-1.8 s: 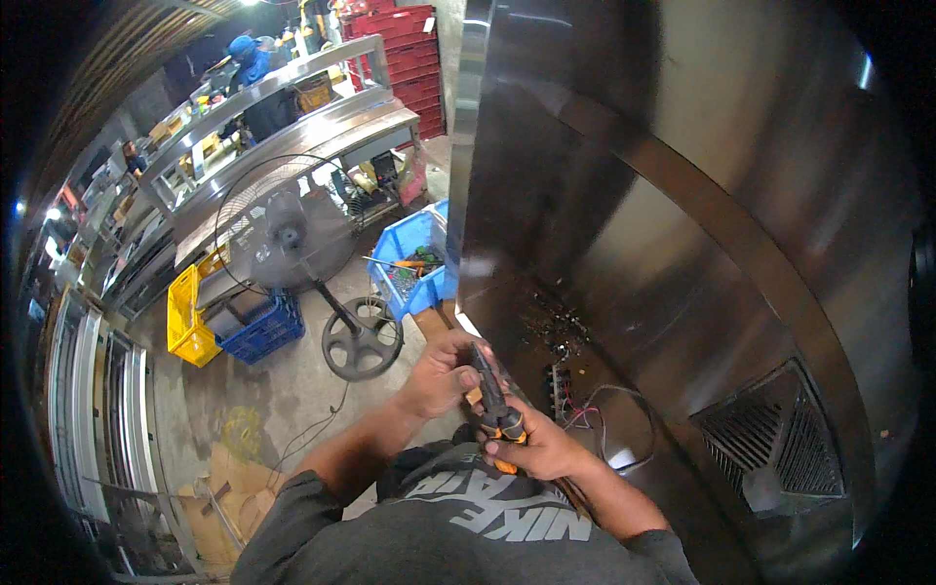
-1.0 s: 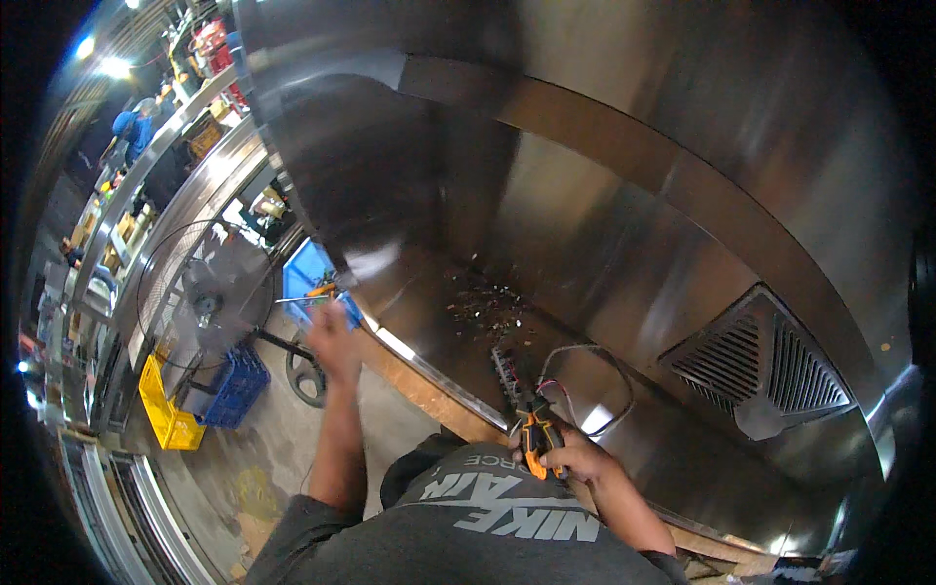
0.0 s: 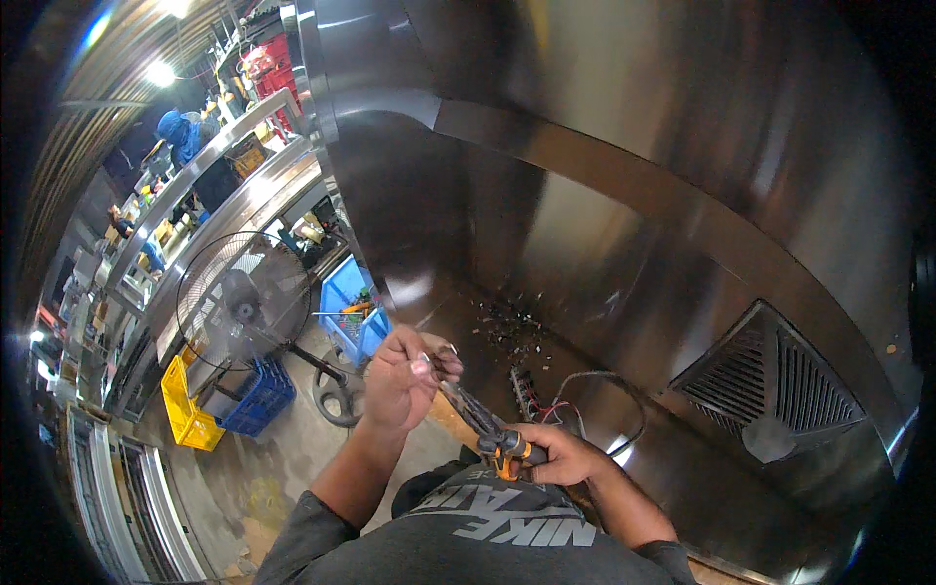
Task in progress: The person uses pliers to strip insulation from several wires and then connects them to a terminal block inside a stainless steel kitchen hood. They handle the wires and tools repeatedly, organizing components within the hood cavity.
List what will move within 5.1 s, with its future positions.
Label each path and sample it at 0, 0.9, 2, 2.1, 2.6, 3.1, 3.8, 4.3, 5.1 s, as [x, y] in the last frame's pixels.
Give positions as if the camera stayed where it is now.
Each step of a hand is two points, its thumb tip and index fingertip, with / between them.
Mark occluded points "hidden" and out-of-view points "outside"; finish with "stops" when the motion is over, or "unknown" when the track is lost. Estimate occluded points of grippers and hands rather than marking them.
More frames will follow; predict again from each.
orange and black long-nose pliers: [493, 434] [514, 432] [504, 469] [503, 471] [512, 466] [507, 448] [509, 407] [498, 412] [500, 408]
short wire piece with metal terminal: [440, 352] [471, 390] [493, 443] [492, 446] hidden hidden hidden hidden [468, 390]
left hand: [420, 365]/[414, 359] [470, 406]/[451, 391] [462, 472]/[477, 454] [465, 471]/[465, 461] [467, 462]/[474, 456] [468, 446]/[470, 436] [465, 388]/[469, 396] [462, 400]/[467, 402] [465, 397]/[461, 390]
right hand: [519, 473]/[491, 438] [539, 489]/[488, 448] [524, 476]/[499, 439] [528, 476]/[501, 439] [538, 470]/[512, 437] [535, 453]/[519, 418] [540, 423]/[514, 389] [528, 419]/[503, 394] [530, 429]/[512, 390]

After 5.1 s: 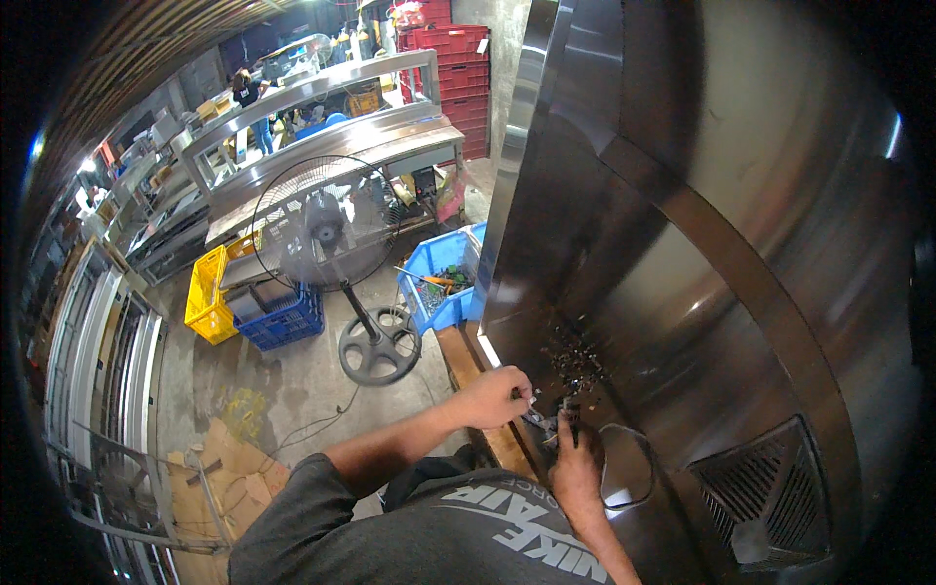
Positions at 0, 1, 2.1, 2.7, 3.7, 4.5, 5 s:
orange and black long-nose pliers: [547, 426] [558, 441] [558, 440] [562, 440] [563, 417] [570, 463] [559, 428]
short wire piece with metal terminal: [529, 398] [543, 398] [544, 399] [562, 403] [452, 269] hidden hidden
left hand: [524, 403]/[522, 395] [538, 397]/[544, 394] [538, 400]/[544, 396] [560, 414]/[571, 390] [450, 269]/[448, 265] [564, 356]/[565, 347] [543, 350]/[540, 339]
right hand: [564, 456]/[567, 414] [542, 469]/[556, 427] [537, 468]/[555, 426] [532, 473]/[536, 443] [555, 428]/[555, 409] [572, 449]/[581, 429] [552, 421]/[559, 408]

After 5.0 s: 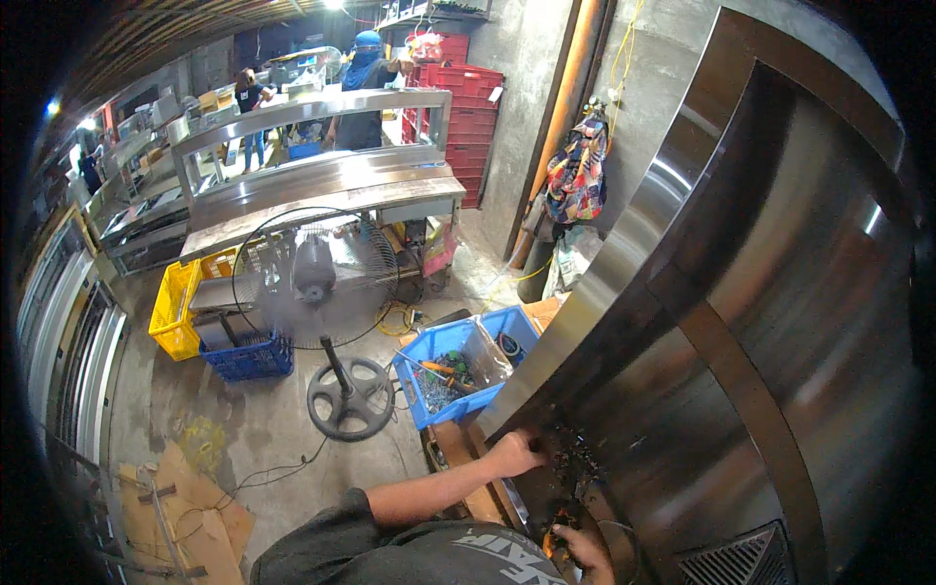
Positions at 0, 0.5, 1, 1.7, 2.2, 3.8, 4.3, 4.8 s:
orange and black long-nose pliers: [559, 529] [567, 525] [449, 439] [296, 402] [269, 438] hidden hidden hidden
yellow and black snips: hidden hidden [595, 360] [595, 360] [616, 378] [239, 102] [247, 102] [224, 105]
left hand: [546, 455]/[543, 442] [520, 482]/[525, 473] [433, 429]/[448, 422] [306, 389]/[306, 402] [265, 421]/[273, 432] [163, 406]/[169, 417] [156, 340]/[160, 351] [148, 347]/[152, 357]
right hand: [553, 524]/[559, 510] [561, 532]/[568, 518] [435, 453]/[439, 429] [453, 275]/[462, 272] [614, 350]/[630, 354] [257, 103]/[262, 106] [255, 111]/[269, 101] [233, 115]/[243, 110]

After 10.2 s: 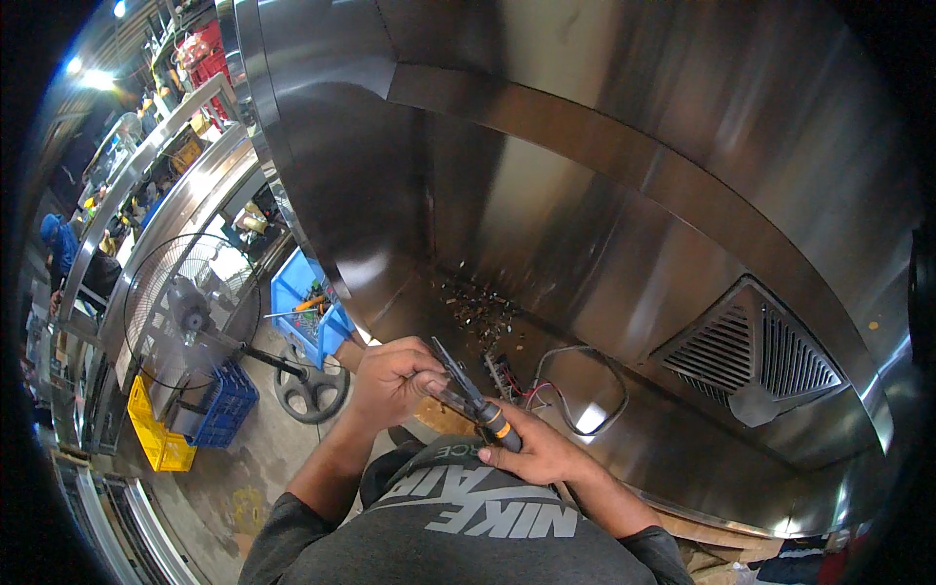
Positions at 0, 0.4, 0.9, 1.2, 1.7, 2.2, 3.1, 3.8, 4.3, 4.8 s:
orange and black long-nose pliers: [477, 404] [479, 404] [480, 405] [477, 409] [486, 415] [459, 396] [535, 362] [555, 390] [548, 397] [542, 398]
short wire piece with metal terminal: [437, 379] [438, 375] [439, 374] [438, 364] [449, 378] [407, 358] [307, 295] hidden hidden hidden
left hand: [447, 380]/[437, 371] [448, 378]/[438, 367] [449, 375]/[439, 367] [441, 373]/[440, 351] [454, 401]/[462, 372] [420, 373]/[411, 338] [298, 296]/[295, 286] [467, 337]/[471, 320] [466, 332]/[472, 315] [464, 327]/[472, 318]
right hand: [481, 455]/[473, 404] [481, 457]/[469, 408] [482, 459]/[471, 412] [480, 457]/[471, 417] [501, 473]/[473, 439] [482, 445]/[460, 411] [535, 400]/[536, 381] [540, 425]/[543, 395] [533, 430]/[537, 403] [529, 432]/[534, 408]

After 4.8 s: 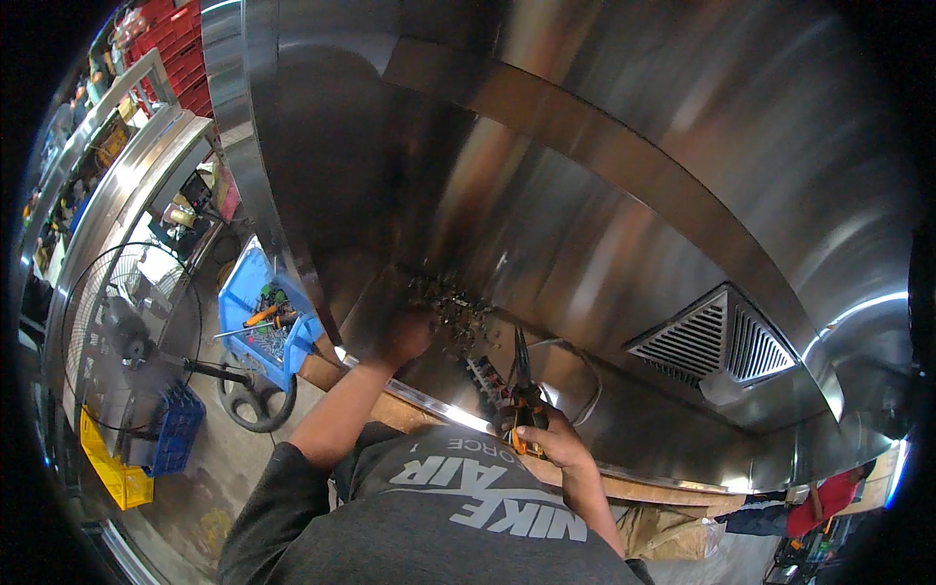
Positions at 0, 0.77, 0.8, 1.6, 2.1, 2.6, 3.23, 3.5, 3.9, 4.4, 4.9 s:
orange and black long-nose pliers: [525, 395] [494, 403] [493, 404] [484, 412] [481, 413] [484, 412] [494, 418] [486, 390] [521, 389] [495, 410] [491, 412]
short wire piece with metal terminal: hidden [452, 344] [452, 345] [441, 374] [441, 376] [442, 373] [460, 383] [452, 354] [443, 326] [463, 354] [458, 355]
left hand: [429, 325]/[437, 315] [444, 349]/[450, 332] [443, 355]/[451, 335] [433, 386]/[441, 336] [437, 389]/[446, 340] [438, 382]/[447, 337] [462, 403]/[469, 370] [452, 365]/[465, 341] [447, 337]/[443, 325] [463, 398]/[458, 383] [462, 398]/[456, 385]
right hand: [518, 430]/[517, 405] [498, 450]/[497, 411] [497, 450]/[495, 412] [485, 463]/[483, 421] [484, 462]/[479, 409] [491, 458]/[482, 403] [507, 469]/[482, 449] [485, 441]/[476, 393] [503, 442]/[504, 401] [501, 459]/[495, 398] [495, 459]/[488, 395]

